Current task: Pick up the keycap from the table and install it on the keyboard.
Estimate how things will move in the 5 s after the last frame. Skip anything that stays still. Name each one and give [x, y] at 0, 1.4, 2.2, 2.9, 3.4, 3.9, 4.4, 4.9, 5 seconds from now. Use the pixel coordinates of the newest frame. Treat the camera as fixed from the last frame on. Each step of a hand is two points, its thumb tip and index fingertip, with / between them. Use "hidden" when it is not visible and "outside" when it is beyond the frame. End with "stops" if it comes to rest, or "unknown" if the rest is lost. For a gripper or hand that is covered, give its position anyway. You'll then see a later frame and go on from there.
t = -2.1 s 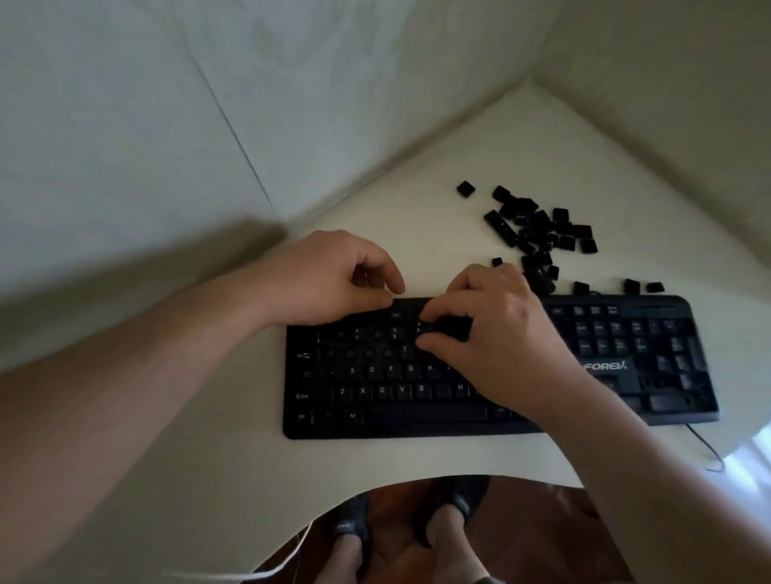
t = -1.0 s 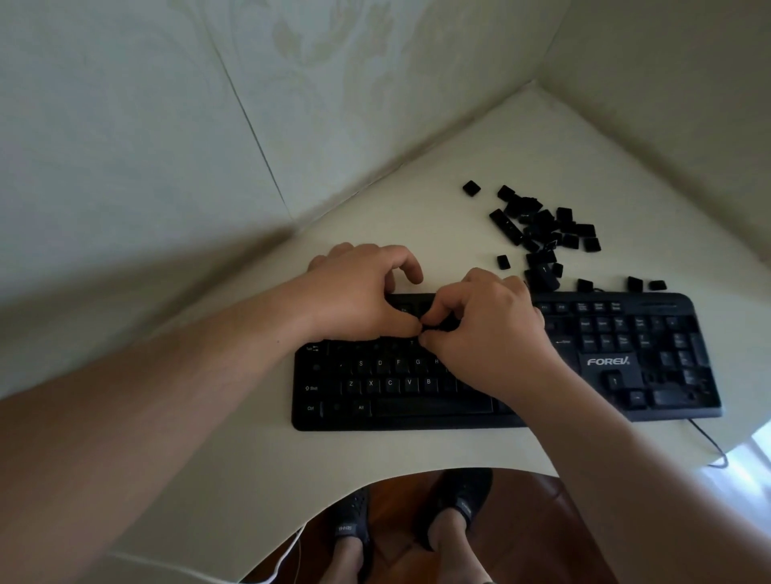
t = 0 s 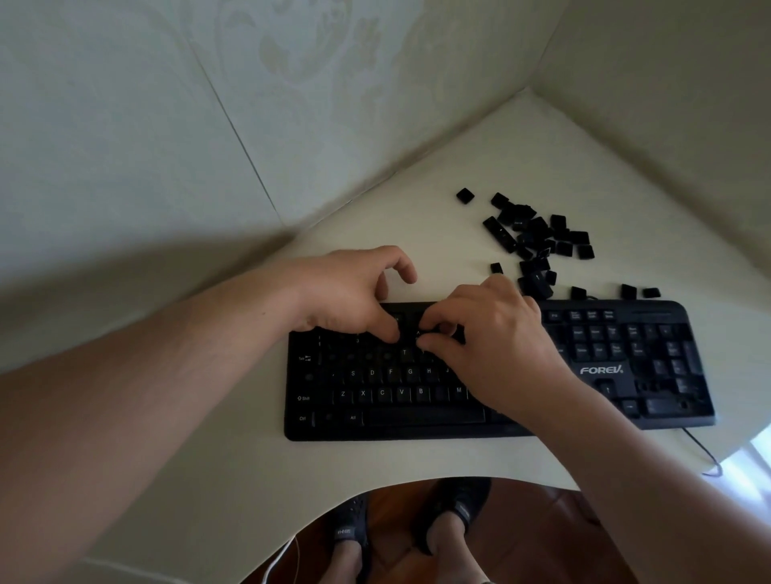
small black keycap: [496, 269] [496, 269] [492, 267] [480, 259] [470, 264] [484, 274] [432, 308] [426, 311] [426, 312]
left hand: [401, 336]/[417, 280] [413, 332]/[421, 279] [457, 262]/[454, 250] [468, 275]/[480, 247] [460, 278]/[468, 261] [418, 251]/[434, 237] [429, 307]/[423, 297] [424, 310]/[423, 301] [423, 312]/[424, 303]
right hand: [417, 339]/[422, 329] [408, 329]/[414, 338] [497, 269]/[498, 265] [496, 254]/[476, 262] [478, 275]/[477, 258] [491, 282]/[485, 273] [432, 314]/[426, 308] stops

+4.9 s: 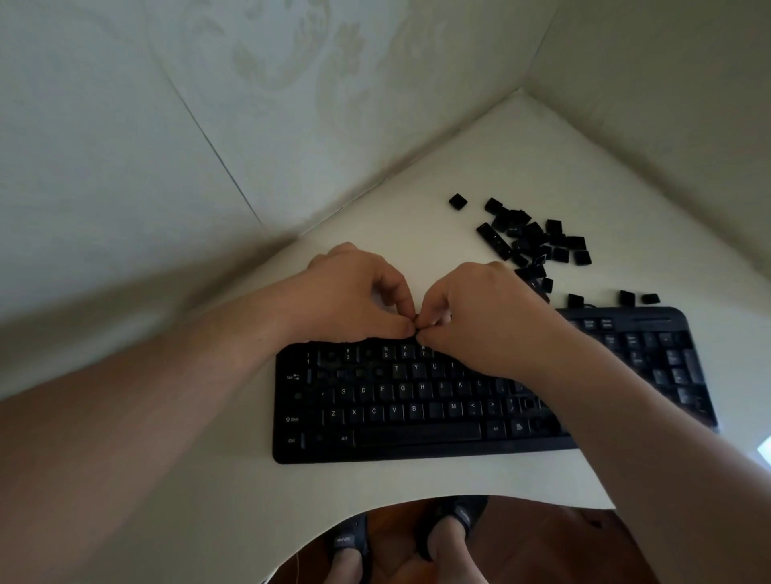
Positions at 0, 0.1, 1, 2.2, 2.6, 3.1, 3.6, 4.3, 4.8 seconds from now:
long black Shift keycap: [493, 241] [493, 241] [494, 241] [463, 286] [527, 236] [548, 379] [556, 410] stops
left hand: [415, 324]/[413, 314] [414, 325]/[415, 316] [438, 295]/[409, 301] [433, 286]/[452, 268] [529, 237]/[546, 218] [508, 354]/[527, 345] [514, 405]/[543, 407] [515, 411]/[537, 408] [516, 415]/[539, 411]
right hand: [418, 326]/[413, 327] [418, 325]/[416, 326] [500, 254]/[500, 239] [467, 320]/[478, 248] [501, 254]/[531, 194] [561, 396]/[563, 360] [567, 419]/[565, 388] [563, 409]/[559, 401] [561, 414]/[558, 406]

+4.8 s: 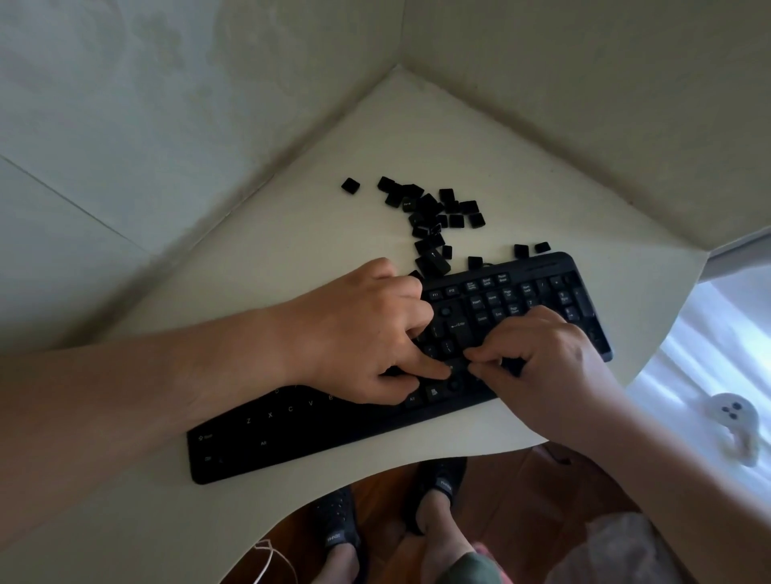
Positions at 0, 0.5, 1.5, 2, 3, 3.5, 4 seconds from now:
left hand: [425, 381]/[448, 373] [426, 387]/[449, 378] [458, 373]/[446, 325] [454, 374]/[452, 296] [456, 362]/[456, 301] [456, 362]/[456, 298] [457, 356]/[454, 299]
right hand: [473, 370]/[467, 364] [473, 375]/[465, 370] [465, 377]/[459, 359] [462, 370]/[454, 370] [476, 364]/[479, 357] [477, 367]/[482, 368] [480, 369]/[483, 365]

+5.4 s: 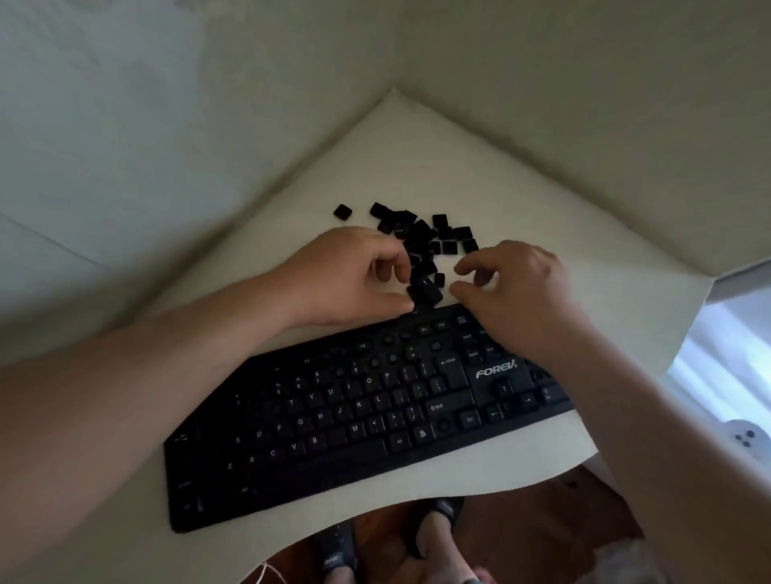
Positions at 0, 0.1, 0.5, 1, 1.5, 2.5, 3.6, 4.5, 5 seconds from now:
wide black Backspace keycap: [430, 291] [429, 290] [426, 285] [424, 290] [444, 261] [443, 340] [435, 344] stops
wide black Enter keycap: [417, 297] [417, 297] [417, 297] [417, 297] [417, 297] [417, 297] [417, 297] [427, 284] [438, 271]
left hand: [412, 303]/[406, 283] [417, 311]/[407, 290] [406, 283]/[402, 270] [416, 289]/[422, 271] [417, 279]/[430, 267] [433, 336]/[426, 326] [435, 345]/[422, 343] [424, 294]/[425, 273] [424, 262]/[426, 285]
right hand: [456, 279]/[455, 270] [433, 287]/[433, 284] [421, 286]/[425, 262] [419, 292]/[429, 277] [450, 256]/[458, 257] [437, 356]/[431, 333] [439, 350]/[429, 342] [440, 286]/[431, 267] [451, 281]/[441, 260]

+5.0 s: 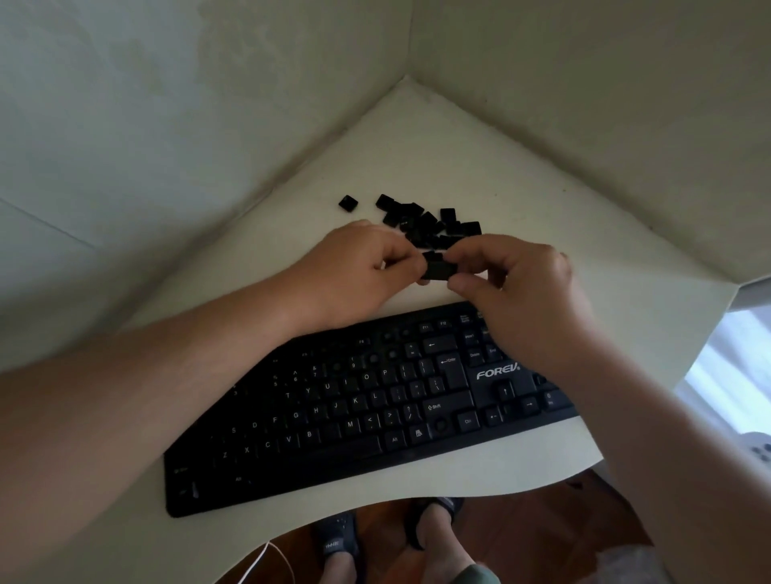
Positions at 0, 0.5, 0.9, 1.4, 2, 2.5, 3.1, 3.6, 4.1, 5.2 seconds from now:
wide black Enter keycap: [440, 267] [423, 335] [427, 343] [638, 352] [603, 386] [601, 388] hidden hidden hidden [602, 377]
square black keycap: [474, 287] [474, 287] [474, 287] [474, 287] [474, 287] [474, 287] [468, 285] [471, 262] [465, 279] [590, 317]
left hand: [427, 257]/[429, 280] [401, 321]/[424, 336] [417, 335]/[428, 346] [519, 315]/[532, 307] [628, 362]/[622, 355] [619, 341]/[619, 339] [472, 297]/[488, 285] [458, 251]/[478, 255] [451, 279]/[465, 272] [477, 332]/[495, 327]
right hand: [454, 278]/[445, 255] [436, 342]/[432, 321] [438, 358]/[434, 333] [636, 361]/[650, 361] [594, 390]/[616, 399] [610, 388]/[602, 397] [529, 282]/[508, 270] [473, 271]/[476, 249] [466, 293]/[471, 270] [596, 332]/[591, 313]

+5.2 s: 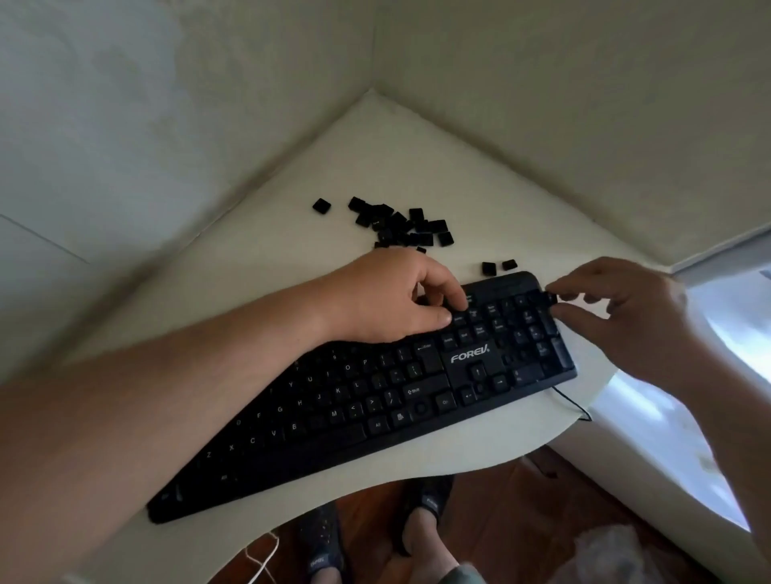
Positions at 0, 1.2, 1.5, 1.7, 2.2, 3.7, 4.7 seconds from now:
square black keycap: [548, 299] [520, 316] [516, 317] [517, 316] hidden hidden hidden
square black keycap: [488, 269] [488, 269] [489, 269] [490, 270] [491, 270] [519, 278] [527, 312]
left hand: [450, 316]/[466, 311] [523, 316]/[516, 273] [519, 315]/[512, 268] [518, 314]/[515, 266] [489, 270]/[516, 264] [510, 291]/[518, 274] [509, 316]/[534, 308]
right hand: [554, 312]/[549, 294] [520, 332]/[515, 314] [520, 331]/[519, 320] [524, 328]/[522, 320] [521, 265]/[504, 265] [533, 285]/[534, 269] [534, 314]/[538, 297]

